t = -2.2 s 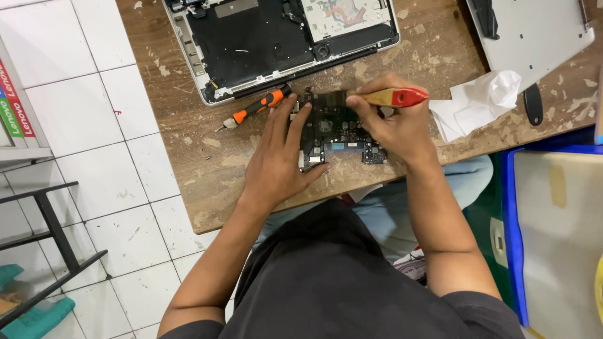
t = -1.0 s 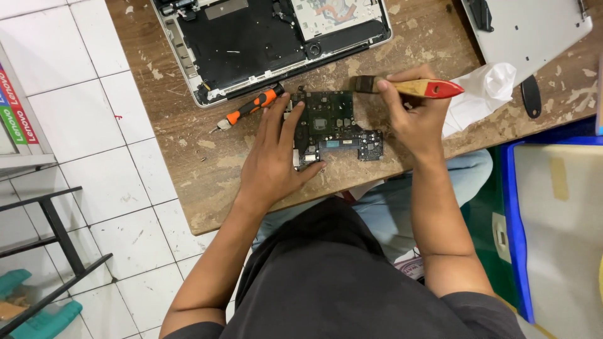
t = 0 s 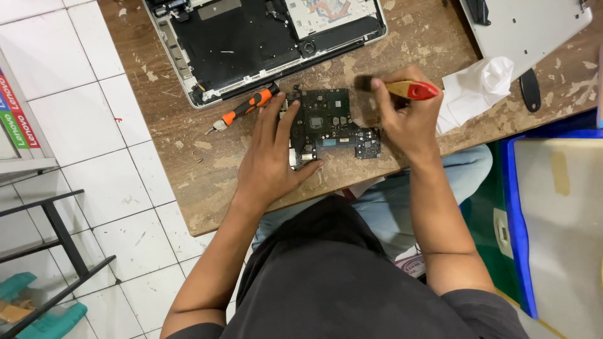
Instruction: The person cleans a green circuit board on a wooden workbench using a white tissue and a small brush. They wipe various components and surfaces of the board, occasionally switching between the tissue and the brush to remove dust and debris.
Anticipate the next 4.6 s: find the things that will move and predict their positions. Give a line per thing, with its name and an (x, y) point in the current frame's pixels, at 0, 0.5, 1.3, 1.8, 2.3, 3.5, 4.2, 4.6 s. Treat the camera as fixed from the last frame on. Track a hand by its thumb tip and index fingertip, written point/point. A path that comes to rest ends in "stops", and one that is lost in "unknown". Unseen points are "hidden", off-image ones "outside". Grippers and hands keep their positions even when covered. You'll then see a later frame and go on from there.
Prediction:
small brush with red-tipped wooden handle: (397, 88) (388, 101) (417, 72) (404, 65) stops
white tissue: (475, 92) (475, 92) (475, 92) (472, 92) (432, 130) (372, 149) (344, 140) (338, 133)
right hand: (377, 79)/(380, 83) (361, 99)/(368, 99) (410, 69)/(415, 68) (490, 79)/(519, 62) (432, 100)/(430, 98) (362, 118)/(362, 117) (328, 118)/(323, 118) (326, 114)/(323, 110)

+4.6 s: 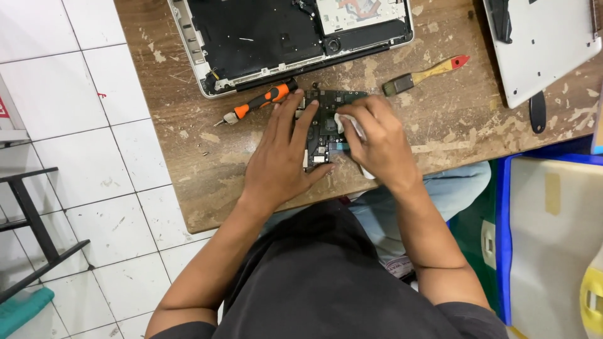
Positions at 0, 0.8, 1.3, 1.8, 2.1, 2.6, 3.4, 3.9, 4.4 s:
white tissue: (354, 137) (351, 136) (362, 136) (370, 142) (354, 136) (338, 136) (362, 132) (351, 138) (340, 133)
right hand: (344, 117)/(340, 113) (340, 129)/(340, 120) (353, 113)/(364, 106) (347, 132)/(355, 128) (346, 129)/(336, 126) (339, 123)/(336, 132) (345, 129)/(343, 130) (343, 130)/(341, 135) (328, 125)/(326, 129)

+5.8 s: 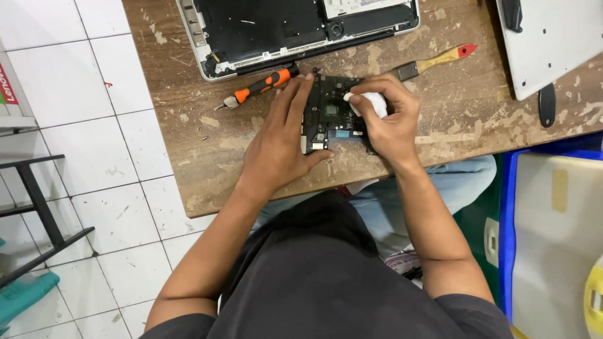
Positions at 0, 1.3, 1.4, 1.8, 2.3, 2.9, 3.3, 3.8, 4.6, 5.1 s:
white tissue: (370, 104) (365, 108) (379, 104) (415, 130) (399, 131) (401, 133) (404, 128) (382, 121) (337, 114) (336, 117)
left hand: (330, 155)/(311, 76) (332, 157)/(312, 76) (333, 156)/(313, 76) (326, 160)/(316, 81) (326, 156)/(325, 95) (332, 117)/(303, 75) (329, 102)/(315, 82) (324, 104)/(309, 81) stops
right hand: (349, 92)/(351, 91) (346, 96)/(352, 94) (360, 92)/(367, 84) (405, 112)/(387, 106) (368, 115)/(375, 104) (370, 118)/(377, 111) (376, 115)/(384, 99) (378, 121)/(387, 91) (340, 110)/(333, 110) (339, 111)/(334, 113)

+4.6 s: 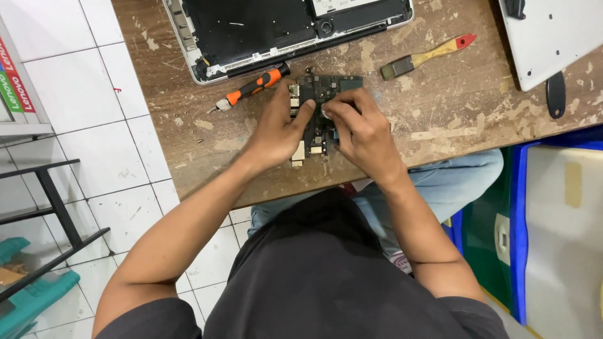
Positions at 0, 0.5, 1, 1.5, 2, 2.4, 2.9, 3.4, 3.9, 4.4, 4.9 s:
white tissue: (329, 113) (329, 115) (343, 115) (357, 116) (436, 141) (432, 144) (367, 128) (344, 106) (321, 126) (335, 108) (330, 125)
left hand: (317, 101)/(302, 79) (313, 102)/(301, 82) (314, 102)/(301, 81) (312, 105)/(299, 82) (337, 116)/(306, 83) (318, 113)/(297, 78) (298, 99)/(301, 77) stops
right hand: (332, 108)/(325, 109) (332, 110)/(326, 112) (326, 114)/(321, 118) (350, 107)/(348, 109) (427, 124)/(451, 133) (418, 132)/(436, 139) (350, 124)/(359, 118) (345, 108)/(343, 110) (321, 126)/(321, 134) (337, 109)/(333, 119) (331, 124)/(335, 134)

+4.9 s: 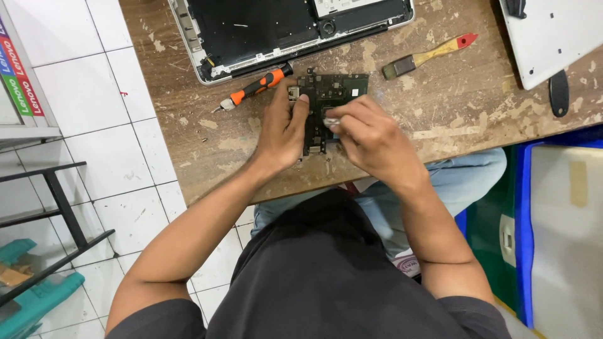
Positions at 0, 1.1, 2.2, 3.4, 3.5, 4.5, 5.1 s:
white tissue: (333, 122) (341, 125) (347, 120) (412, 129) (413, 132) (387, 125) (329, 120)
right hand: (333, 122)/(338, 131) (339, 123)/(342, 134) (337, 116)/(340, 115) (389, 120)/(417, 117) (381, 125)/(405, 131) (380, 127)/(379, 107) (325, 118)/(322, 116)

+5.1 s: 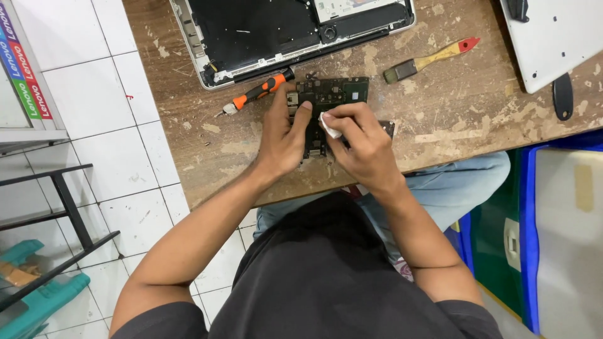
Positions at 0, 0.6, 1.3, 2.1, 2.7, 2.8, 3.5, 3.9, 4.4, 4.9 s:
small brush with red-tipped wooden handle: (431, 59) (431, 59) (431, 59) (431, 59) (431, 59) (431, 59) (451, 48) (427, 115) (372, 124) (378, 133)
white tissue: (331, 125) (333, 126) (335, 127) (342, 124) (454, 90) (456, 82) stops
left hand: (305, 97)/(302, 80) (307, 96)/(305, 79) (307, 98)/(305, 81) (308, 98)/(305, 81) (322, 108)/(306, 85) (325, 110)/(308, 89) (313, 110)/(302, 85) (303, 102)/(306, 86) (299, 96)/(301, 77) (300, 97)/(301, 79)
right hand: (326, 123)/(324, 122) (333, 123)/(333, 124) (332, 123)/(333, 123) (337, 120)/(342, 122) (465, 74)/(464, 56) (470, 65)/(464, 46) (466, 53)/(474, 47) (438, 114)/(446, 104) (378, 116)/(385, 116) (376, 131)/(381, 133)

